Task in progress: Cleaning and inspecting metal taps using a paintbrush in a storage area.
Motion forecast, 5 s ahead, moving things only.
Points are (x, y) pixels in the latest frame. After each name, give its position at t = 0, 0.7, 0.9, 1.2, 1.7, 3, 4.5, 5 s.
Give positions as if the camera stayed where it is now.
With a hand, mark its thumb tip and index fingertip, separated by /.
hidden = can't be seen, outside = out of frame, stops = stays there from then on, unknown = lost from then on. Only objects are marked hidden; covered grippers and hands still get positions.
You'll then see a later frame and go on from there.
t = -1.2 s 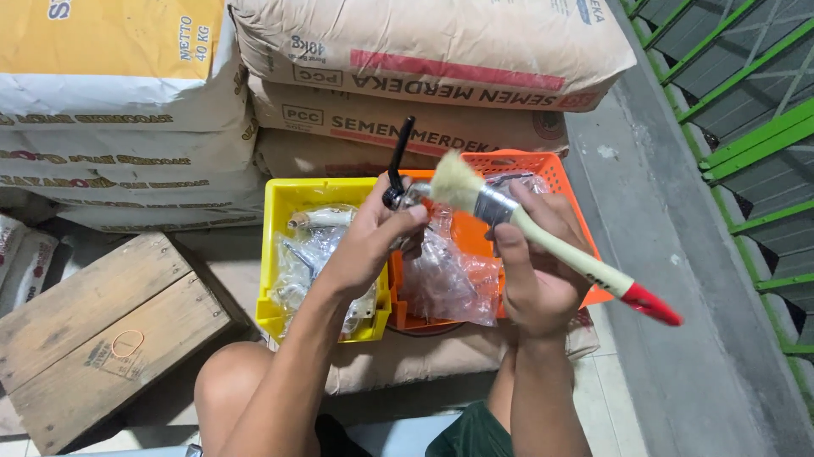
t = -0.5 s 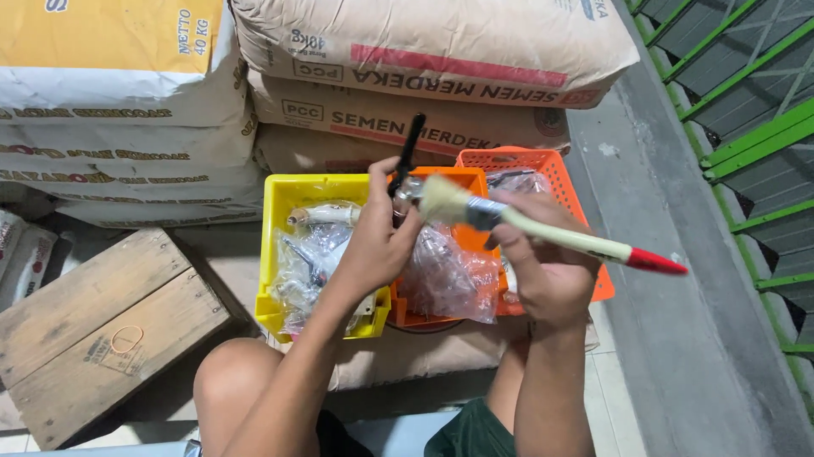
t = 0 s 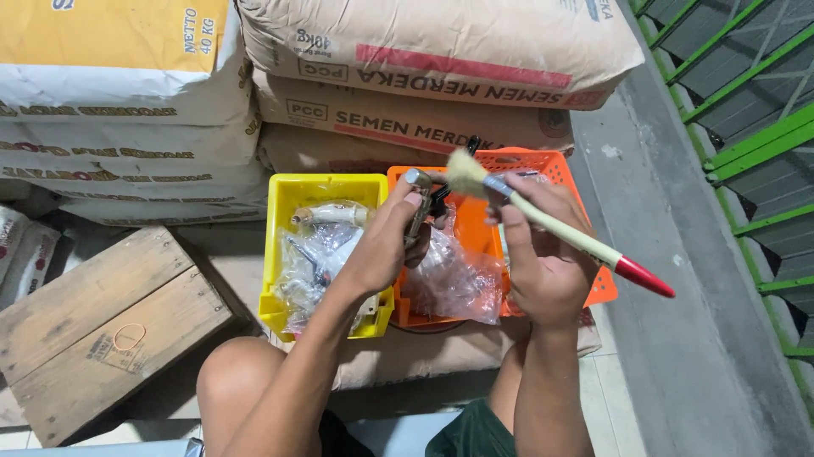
metal tap with black handle: (424, 203) (428, 202) (427, 198) (421, 200) (417, 188) (402, 174) (410, 182) (368, 153)
cream paintbrush with red tip: (556, 226) (558, 232) (555, 230) (532, 225) (516, 230) (566, 213) (494, 213) (512, 188)
left hand: (410, 195)/(444, 179) (441, 204)/(455, 183) (414, 187)/(438, 202) (415, 178)/(439, 183) (416, 173)/(437, 175) (396, 159)/(429, 154) (403, 172)/(429, 179) (367, 149)/(384, 153)
right hand: (508, 208)/(508, 180) (516, 211)/(522, 179) (512, 209)/(519, 173) (506, 202)/(507, 175) (488, 214)/(491, 180) (530, 201)/(522, 181) (476, 206)/(465, 181) (484, 177)/(481, 160)

